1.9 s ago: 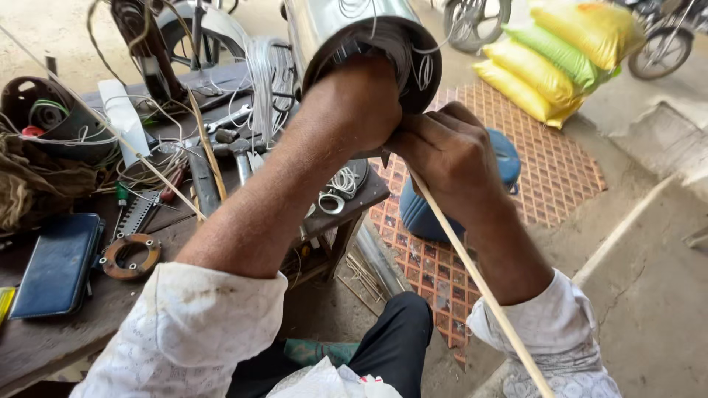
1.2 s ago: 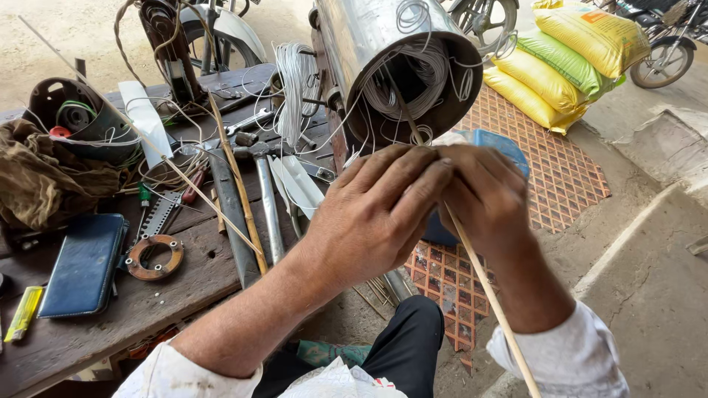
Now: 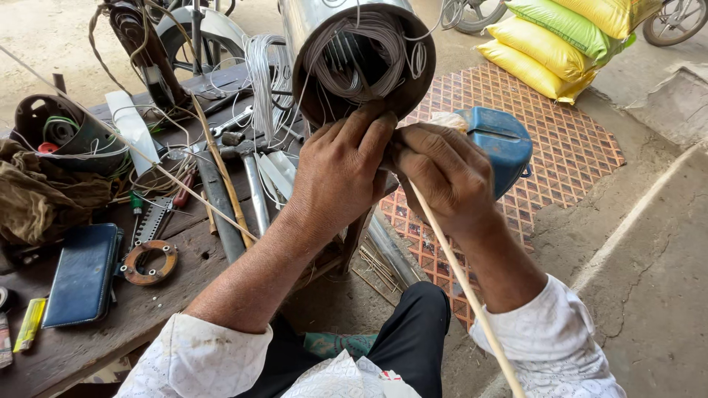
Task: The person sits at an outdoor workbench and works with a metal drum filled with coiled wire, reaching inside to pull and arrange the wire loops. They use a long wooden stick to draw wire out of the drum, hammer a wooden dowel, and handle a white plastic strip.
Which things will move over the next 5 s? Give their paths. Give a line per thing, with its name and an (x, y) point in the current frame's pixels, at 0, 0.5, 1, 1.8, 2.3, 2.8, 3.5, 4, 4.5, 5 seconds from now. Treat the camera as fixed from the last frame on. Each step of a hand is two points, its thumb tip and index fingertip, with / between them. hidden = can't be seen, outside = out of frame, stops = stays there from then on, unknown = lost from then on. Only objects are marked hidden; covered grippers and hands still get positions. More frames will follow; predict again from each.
shiny metal drum with coiled white wire: (356, 44) (356, 44) (346, 16) (332, 25) (332, 33) (332, 20) (347, 19) (350, 14) (363, 46) (363, 46)
long thin pale wooden stick: (429, 216) (474, 168) (412, 174) (446, 169) (452, 156) (442, 174) (441, 183) (425, 182) (447, 221) (467, 196)
left hand: (385, 160)/(392, 114) outside outside outside outside outside outside outside unknown
right hand: (386, 158)/(400, 152) (428, 126)/(448, 124) (392, 131)/(408, 114) (418, 103)/(437, 103) (426, 99)/(442, 91) (402, 99)/(417, 94) (412, 112)/(433, 112) (400, 107)/(415, 106) (398, 137)/(415, 129) (390, 108)/(398, 52)

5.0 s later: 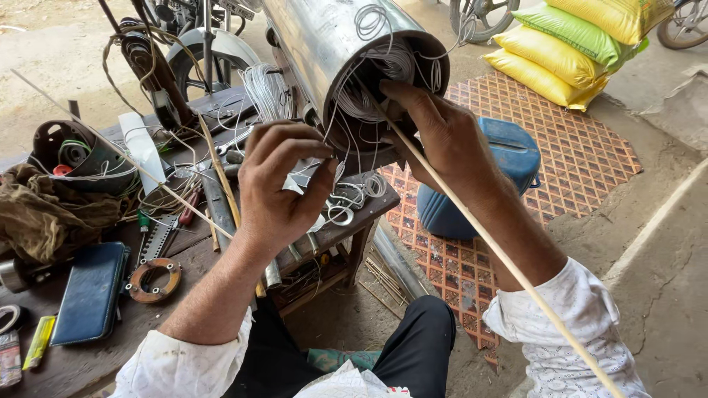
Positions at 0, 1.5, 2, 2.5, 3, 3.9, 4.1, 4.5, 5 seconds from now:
long thin pale wooden stick: (465, 212) (483, 179) (336, 292) (254, 177) (260, 173) stops
short wooden dowel: (212, 229) (212, 229) (212, 229) (212, 229) (212, 221) (230, 233) (252, 260) (258, 275) (327, 214)
dark-handled metal pliers: hidden (286, 231) (286, 231) (286, 231) (286, 231) (339, 276) (406, 225) (416, 150) (389, 185)
left hand: (328, 158)/(327, 155) (218, 225)/(217, 210) (142, 301)/(140, 294) (221, 265)/(216, 247) (218, 248)/(213, 229) (228, 243)/(223, 223) (284, 244)/(279, 221) (290, 260)/(288, 237) (346, 266)/(341, 241)
right hand: (385, 134)/(388, 86) (455, 169)/(452, 157) (346, 308)/(344, 301) (286, 225)/(293, 206) (287, 249)/(301, 240) (336, 305)/(335, 302) (387, 255)/(380, 245) (386, 184)/(398, 157) (370, 217)/(376, 194)

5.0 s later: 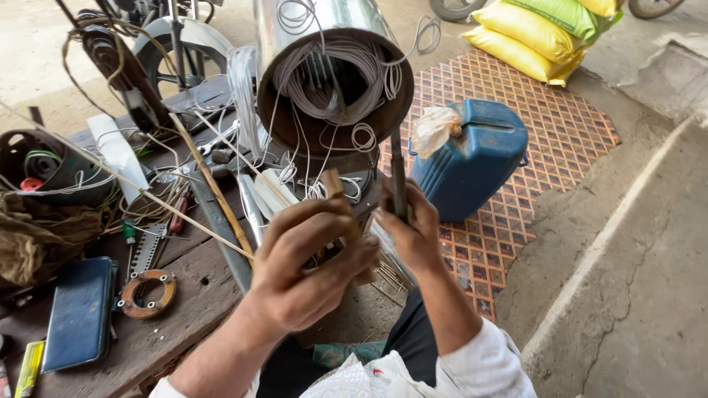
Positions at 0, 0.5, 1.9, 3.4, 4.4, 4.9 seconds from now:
shiny metal drum with coiled white wire: (330, 66) (330, 66) (330, 66) (330, 66) (333, 83) (324, 74)
short wooden dowel: (345, 216) (349, 138) (342, 123) hidden (189, 237) (189, 237)
dark-handled metal pliers: (398, 177) (436, 267) (382, 188) (318, 243) (286, 222) (286, 222)
left hand: (375, 271)/(370, 245) (358, 191)/(364, 170) (352, 166)/(353, 137) (131, 210)/(117, 206) (278, 62)/(271, 31) (281, 136)/(258, 118)
right hand: (381, 212)/(386, 188) (409, 284)/(457, 257) (385, 209)/(400, 198) (333, 257)/(324, 225) (390, 93)/(402, 55) (370, 46)/(345, 21)

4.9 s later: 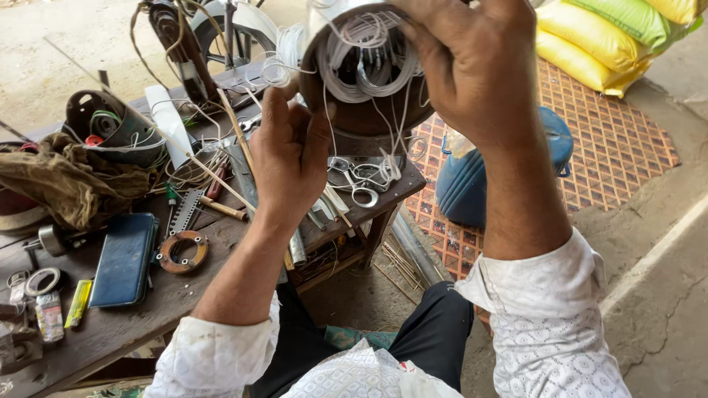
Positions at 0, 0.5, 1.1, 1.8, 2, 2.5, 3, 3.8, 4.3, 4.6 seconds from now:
shiny metal drum with coiled white wire: (371, 50) (372, 25) (379, 29) (376, 40) stops
thick yellow bamboo stick: (248, 160) (248, 160) (248, 160) (254, 172) (256, 170) (244, 151) (257, 180) (346, 242) (456, 237) (474, 174)
left hand: (320, 113)/(300, 93) (371, 142)/(366, 68) (366, 141)/(373, 73) (255, 186)/(252, 175) (264, 172)/(261, 163) (262, 165)/(243, 135) (257, 167)/(261, 158) (347, 234)/(341, 207) (561, 367)/(583, 357) (537, 233)/(522, 192)
right hand: (419, 25)/outside (437, 83)/(475, 47) (449, 59)/outside (381, 259)/(380, 255) (332, 298)/(330, 288) (366, 282)/(365, 275) (371, 248)/(371, 240) (379, 330)/(366, 282) outside/(617, 385) (605, 348)/(610, 353)

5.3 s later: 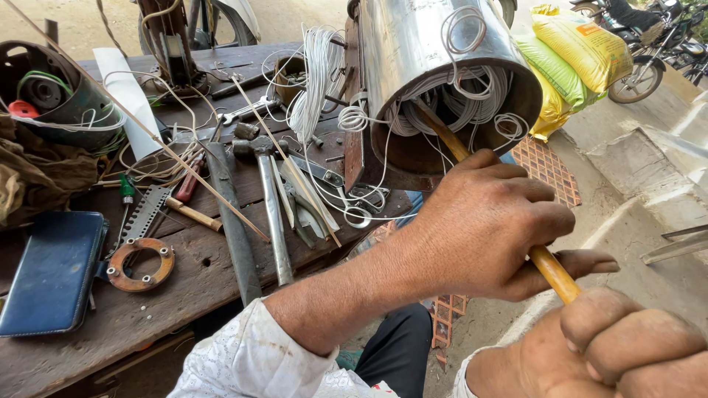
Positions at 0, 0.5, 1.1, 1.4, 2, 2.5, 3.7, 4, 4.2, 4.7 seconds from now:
thick yellow bamboo stick: (514, 227) (516, 221) (542, 275) (522, 244) (488, 247) (532, 262) (542, 295) (536, 311) (541, 303) (522, 246)
left hand: (588, 265)/(528, 246) (593, 242)/(544, 248) (574, 235)/(514, 219) (559, 221)/(492, 205) (526, 224)/(479, 222) (581, 220)/(524, 219) (501, 220)/(498, 181) (547, 311)/(516, 281) (580, 322)/(528, 290) (566, 259)/(510, 231)
right hand: (635, 356)/(635, 375) (669, 366)/(636, 356) outside outside/(624, 378) (529, 378)/(552, 392) outside (616, 344)/(530, 290) outside outside outside

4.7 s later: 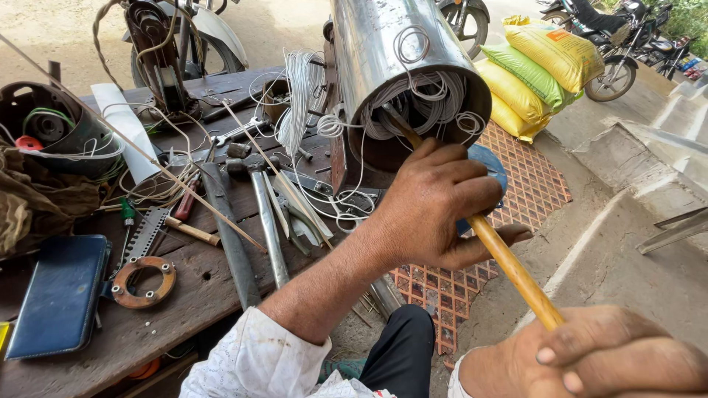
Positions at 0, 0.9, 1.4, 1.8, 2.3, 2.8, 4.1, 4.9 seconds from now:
long thin pale wooden stick: (274, 171) (274, 171) (274, 171) (274, 171) (274, 171) (274, 171) (280, 250) (129, 237)
thick yellow bamboo stick: (481, 227) (484, 237) (354, 268) (279, 239) (245, 216) stops
left hand: (520, 234)/(471, 215) (533, 241)/(481, 234) (363, 263)/(350, 248) (247, 209)/(265, 186) (250, 269)/(253, 246) (235, 277)/(233, 259) (302, 250)/(286, 233) (160, 230)/(178, 222)
right hand: (637, 362)/(667, 348) (595, 316)/(576, 325) (488, 325)/(488, 313) (325, 325)/(322, 313) (280, 259)/(257, 247) (311, 238)/(319, 225) (354, 327)/(354, 332) (354, 298)/(355, 270)

